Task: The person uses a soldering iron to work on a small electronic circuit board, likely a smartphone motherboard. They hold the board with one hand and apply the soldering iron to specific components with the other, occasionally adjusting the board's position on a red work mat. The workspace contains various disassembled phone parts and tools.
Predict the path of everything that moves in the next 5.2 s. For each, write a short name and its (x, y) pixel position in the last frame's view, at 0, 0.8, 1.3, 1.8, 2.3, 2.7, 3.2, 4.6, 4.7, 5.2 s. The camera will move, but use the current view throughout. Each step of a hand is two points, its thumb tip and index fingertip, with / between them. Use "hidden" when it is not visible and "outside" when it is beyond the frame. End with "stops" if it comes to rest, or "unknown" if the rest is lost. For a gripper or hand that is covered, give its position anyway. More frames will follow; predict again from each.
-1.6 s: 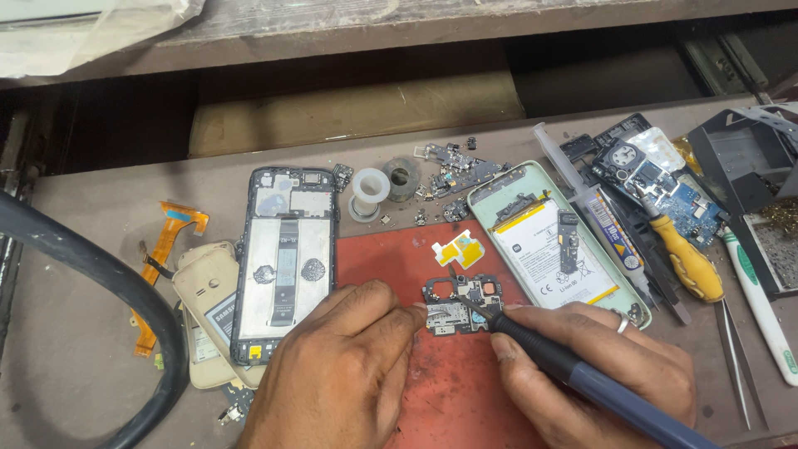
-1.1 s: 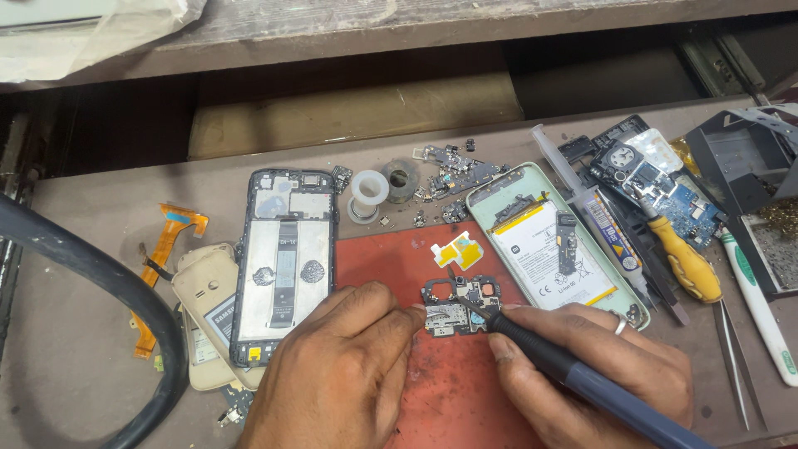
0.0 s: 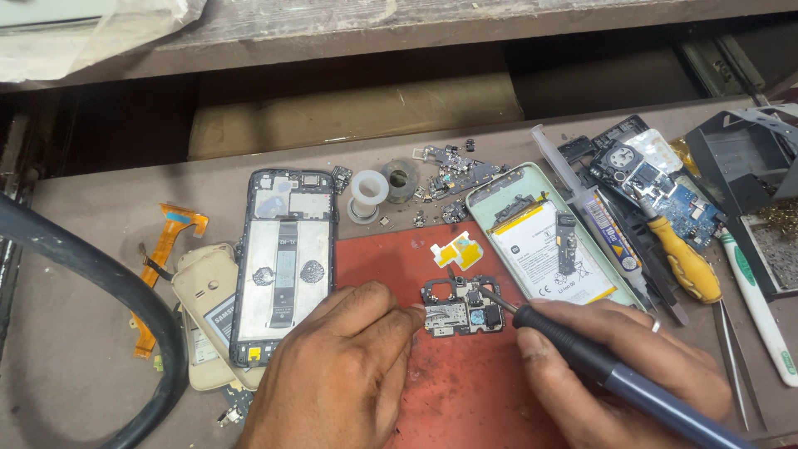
soldering iron with blue and black handle: (617, 378) (613, 375) (608, 376) (587, 374) (583, 375) (581, 373) (577, 373) stops
right hand: (530, 336)/(543, 298) (529, 337)/(542, 300) (521, 337)/(535, 299) (509, 340)/(520, 307) (502, 346)/(512, 311) (503, 344)/(510, 308) (498, 342)/(506, 308) (489, 347)/(496, 307) (491, 344)/(499, 307) (491, 342)/(503, 301)

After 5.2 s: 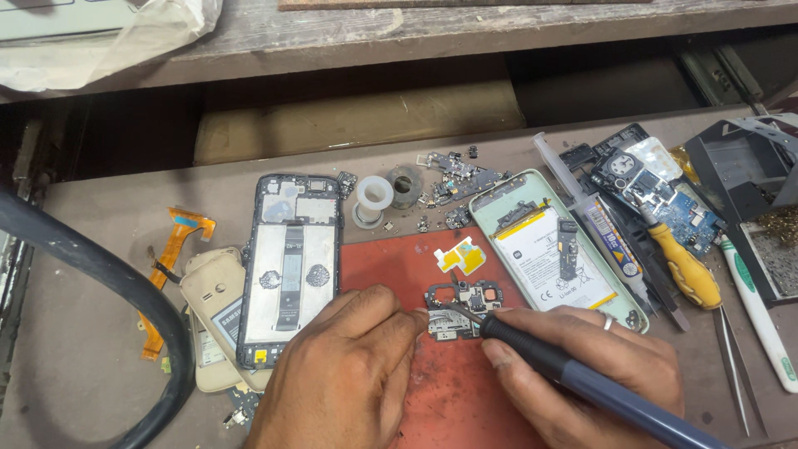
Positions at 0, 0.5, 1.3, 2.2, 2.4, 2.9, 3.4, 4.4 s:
left hand: (402, 348)/(418, 319) (401, 350)/(413, 320) (390, 351)/(408, 324) stops
right hand: (495, 346)/(506, 305) (494, 352)/(500, 309) (498, 360)/(504, 310) (508, 364)/(514, 322) stops

